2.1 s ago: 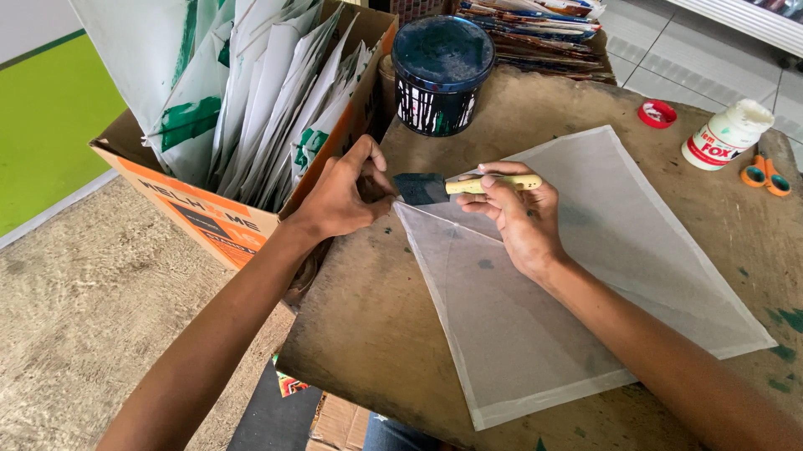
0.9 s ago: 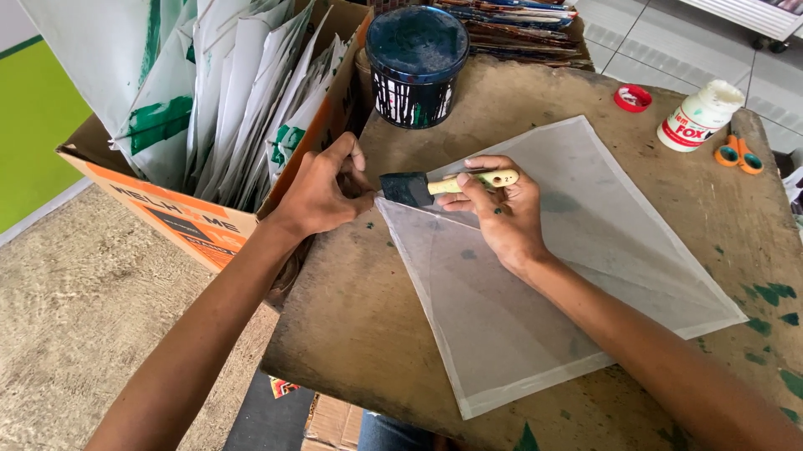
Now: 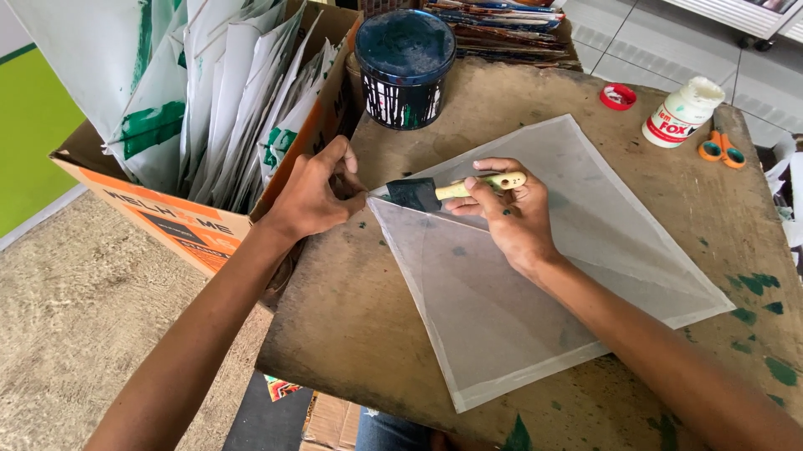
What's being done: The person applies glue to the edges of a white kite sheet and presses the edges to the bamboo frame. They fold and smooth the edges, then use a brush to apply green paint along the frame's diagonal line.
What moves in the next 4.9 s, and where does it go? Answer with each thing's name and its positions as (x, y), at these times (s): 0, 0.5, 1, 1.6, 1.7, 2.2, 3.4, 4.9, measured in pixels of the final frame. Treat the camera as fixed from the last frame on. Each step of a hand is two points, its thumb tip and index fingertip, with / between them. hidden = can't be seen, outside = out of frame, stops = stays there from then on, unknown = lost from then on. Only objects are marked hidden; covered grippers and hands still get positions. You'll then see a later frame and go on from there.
foam brush with yellow handle: (453, 190) (470, 194) (498, 201) (523, 209) (524, 209) (521, 211) (581, 230) (603, 240)
left hand: (365, 196)/(355, 173) (363, 198)/(353, 176) (366, 197)/(354, 176) (369, 199)/(359, 177) (371, 200)/(368, 170) (476, 267)/(491, 162) (474, 268)/(496, 180) (537, 293)/(569, 206)
right hand: (471, 180)/(475, 168) (488, 184)/(493, 170) (515, 191)/(520, 176) (542, 202)/(547, 186) (542, 202)/(548, 185) (540, 204)/(546, 188) (601, 226)/(608, 205) (622, 237)/(630, 215)

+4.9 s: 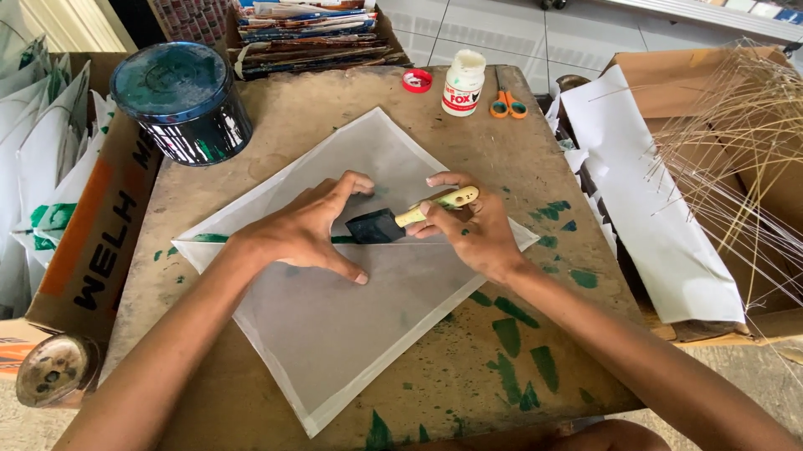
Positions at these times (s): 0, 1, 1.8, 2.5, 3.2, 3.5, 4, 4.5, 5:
foam brush with yellow handle: (412, 215) (472, 217) (473, 218) (522, 220) (556, 221) (564, 219) (574, 214) (502, 202) (418, 184)
left hand: (363, 286)/(373, 195) (362, 290)/(377, 197) (420, 281)/(429, 189) (418, 285)/(428, 200) (416, 285)/(427, 201) (416, 285)/(428, 202) (413, 285)/(427, 199) (406, 277)/(410, 180) (294, 254)/(276, 170)
right hand: (422, 209)/(427, 186) (485, 211)/(485, 187) (487, 212)/(489, 187) (536, 215)/(540, 189) (570, 218)/(575, 185) (576, 218)/(581, 184) (590, 208)/(593, 178) (523, 194)/(524, 161) (436, 167)/(438, 155)

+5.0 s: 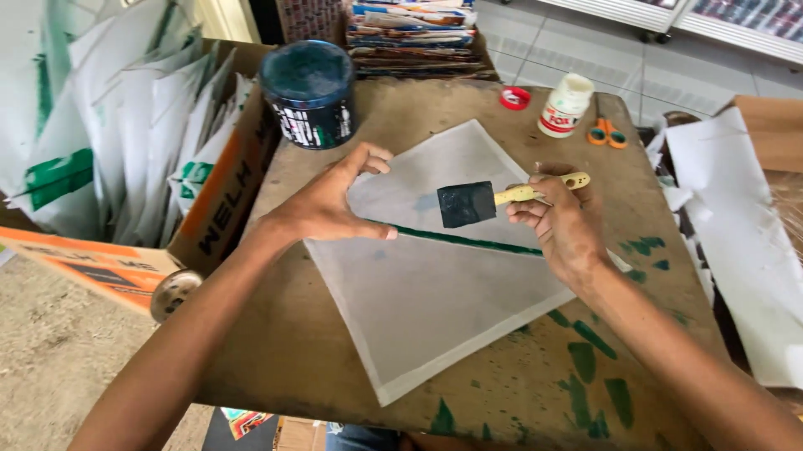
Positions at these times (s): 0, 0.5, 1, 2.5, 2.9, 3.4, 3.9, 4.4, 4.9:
foam brush with yellow handle: (512, 195) (484, 165) (438, 115) (403, 94) (402, 87) (432, 49) (406, 71) (396, 68) (399, 72)
dark blue lidded paint tub: (309, 94) (309, 94) (323, 96) (342, 102) (334, 95) (341, 99) stops
left hand: (392, 239)/(388, 161) (355, 66)/(281, 31) (366, 72)/(294, 43) (379, 79)/(330, 55) (370, 69)/(318, 50) (378, 79)/(317, 56) (382, 79)/(318, 56) (376, 83)/(313, 57) (383, 92)/(317, 60)
right hand: (535, 182)/(538, 171) (503, 149)/(497, 151) (454, 106)/(446, 101) (398, 74)/(403, 62) (400, 73)/(404, 61) (453, 30)/(452, 32) (418, 52)/(420, 55) (386, 57)/(382, 52) (390, 61)/(385, 50)

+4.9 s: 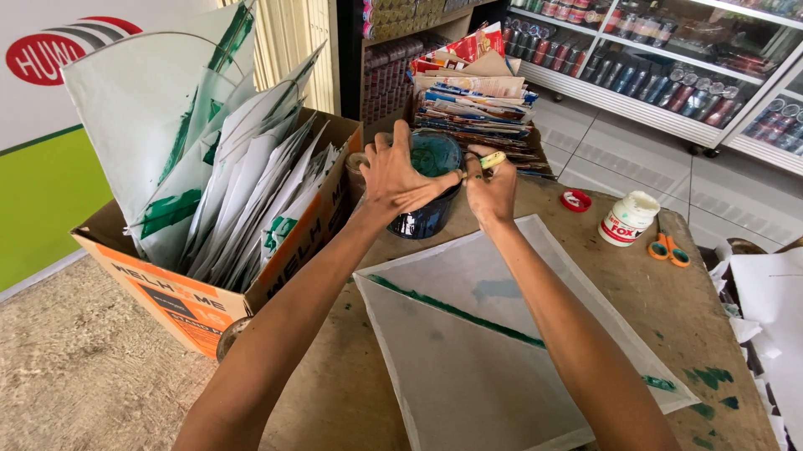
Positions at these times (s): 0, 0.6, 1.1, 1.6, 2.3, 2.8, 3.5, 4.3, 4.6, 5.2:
foam brush with yellow handle: (477, 165) (479, 157) (471, 156) (471, 152) (473, 152) (470, 156) (473, 163) (537, 177) (560, 190) (524, 219)
left hand: (462, 182)/(408, 147) (461, 179)/(409, 144) (458, 168)/(405, 151) (460, 180)/(411, 142) (463, 184)/(416, 143) (462, 181)/(410, 141) (460, 176)/(409, 141) (464, 175)/(411, 140) (463, 189)/(425, 149) (461, 173)/(428, 149)
right hand: (471, 155)/(467, 145) (467, 143)/(469, 144) (469, 147)/(465, 146) (465, 147)/(461, 141) (463, 148)/(458, 142) (465, 150)/(459, 145) (509, 148)/(497, 150) (582, 176)/(572, 186) (595, 192)/(580, 201) (554, 196)/(545, 212)

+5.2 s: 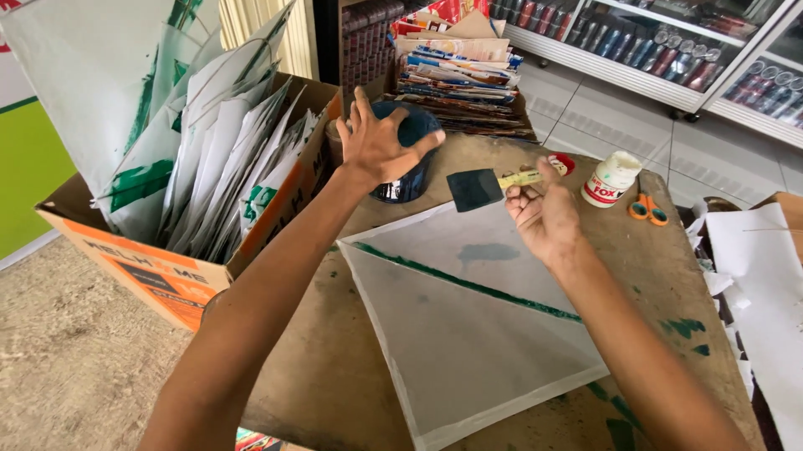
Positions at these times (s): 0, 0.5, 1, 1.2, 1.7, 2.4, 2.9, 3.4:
foam brush with yellow handle: (508, 183) (446, 225) (408, 220) (409, 222) (403, 226) (399, 231) (402, 233) (409, 235)
left hand: (443, 136)/(409, 112) (348, 225)/(350, 197) (334, 238)/(332, 220) (335, 238)/(333, 215) (337, 247)/(326, 206) (338, 249)/(332, 210) stops
right hand: (537, 159)/(529, 176) (456, 208)/(456, 211) (420, 207)/(416, 207) (421, 209)/(417, 208) (416, 213)/(414, 210) (411, 218)/(409, 214) (412, 218)/(414, 213) (419, 220)/(421, 214)

